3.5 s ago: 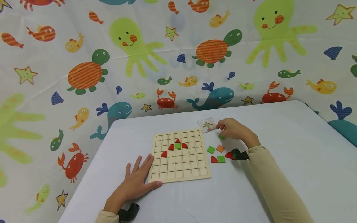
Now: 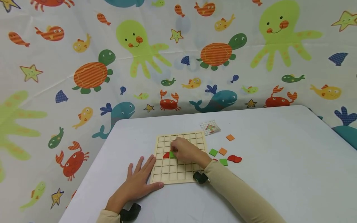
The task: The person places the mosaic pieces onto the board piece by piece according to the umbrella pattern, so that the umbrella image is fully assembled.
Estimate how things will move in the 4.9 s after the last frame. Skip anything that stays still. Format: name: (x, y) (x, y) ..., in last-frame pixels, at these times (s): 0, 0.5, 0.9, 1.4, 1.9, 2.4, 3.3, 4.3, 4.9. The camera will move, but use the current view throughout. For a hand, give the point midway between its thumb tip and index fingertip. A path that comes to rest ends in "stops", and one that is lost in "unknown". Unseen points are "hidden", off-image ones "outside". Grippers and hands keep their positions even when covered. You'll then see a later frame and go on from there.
orange square tile: (230, 138) (230, 138) (230, 138) (230, 138) (230, 138) (229, 139) (210, 138) (185, 148) (180, 154)
right hand: (169, 154) (170, 155) (184, 143) (215, 131) (228, 139) (228, 140) (206, 137) (181, 148) (176, 152)

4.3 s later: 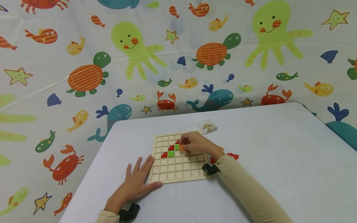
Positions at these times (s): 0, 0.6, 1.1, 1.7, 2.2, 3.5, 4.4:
orange square tile: (182, 147) (178, 153) stops
green square tile: (211, 151) (211, 151) (211, 151) (211, 151) (211, 151) (200, 141) (189, 148)
right hand: (178, 148) (174, 152) (174, 154) (184, 146) (205, 150) (197, 139) (186, 146)

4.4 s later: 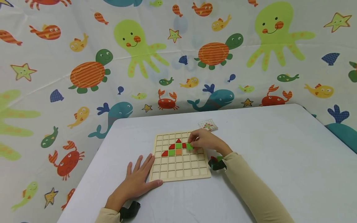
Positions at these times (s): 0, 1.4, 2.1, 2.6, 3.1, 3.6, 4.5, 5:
red quarter-circle tile: (214, 159) (214, 159) (213, 157) (213, 155) (210, 153) (204, 144) (197, 148) (194, 151)
right hand: (187, 145) (184, 148) (209, 160) (210, 159) (207, 153) (202, 144) (194, 147) (191, 150)

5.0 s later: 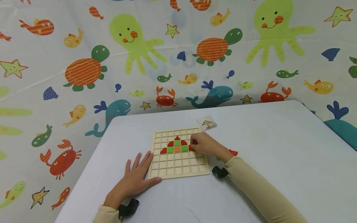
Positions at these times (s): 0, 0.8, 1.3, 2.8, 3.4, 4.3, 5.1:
green square tile: (219, 159) (219, 159) (219, 159) (219, 159) (220, 155) (220, 156) (213, 153)
right hand: (188, 147) (183, 150) (187, 145) (212, 148) (216, 159) (220, 156) (210, 153)

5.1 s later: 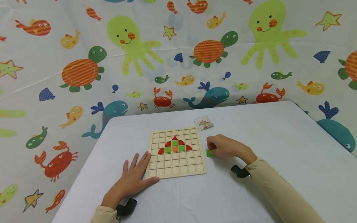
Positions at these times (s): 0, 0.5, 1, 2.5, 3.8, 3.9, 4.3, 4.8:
green square tile: (210, 153) (194, 148) (179, 151) (175, 156) stops
orange square tile: (215, 146) (215, 146) (215, 146) (215, 146) hidden hidden (212, 143) (199, 144)
right hand: (207, 153) (190, 149) (176, 150) (172, 158) (211, 148) (212, 150) (209, 149) (195, 143)

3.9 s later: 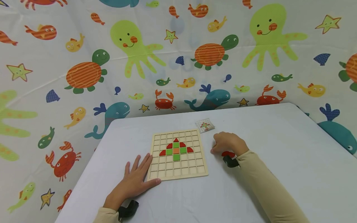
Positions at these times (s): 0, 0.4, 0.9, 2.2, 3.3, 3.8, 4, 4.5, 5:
orange square tile: hidden (212, 144) (200, 145) (182, 160) (176, 166) stops
right hand: (212, 151) (210, 150) (196, 144) (177, 160) (173, 165) (173, 166) (174, 160) (193, 143) (221, 151)

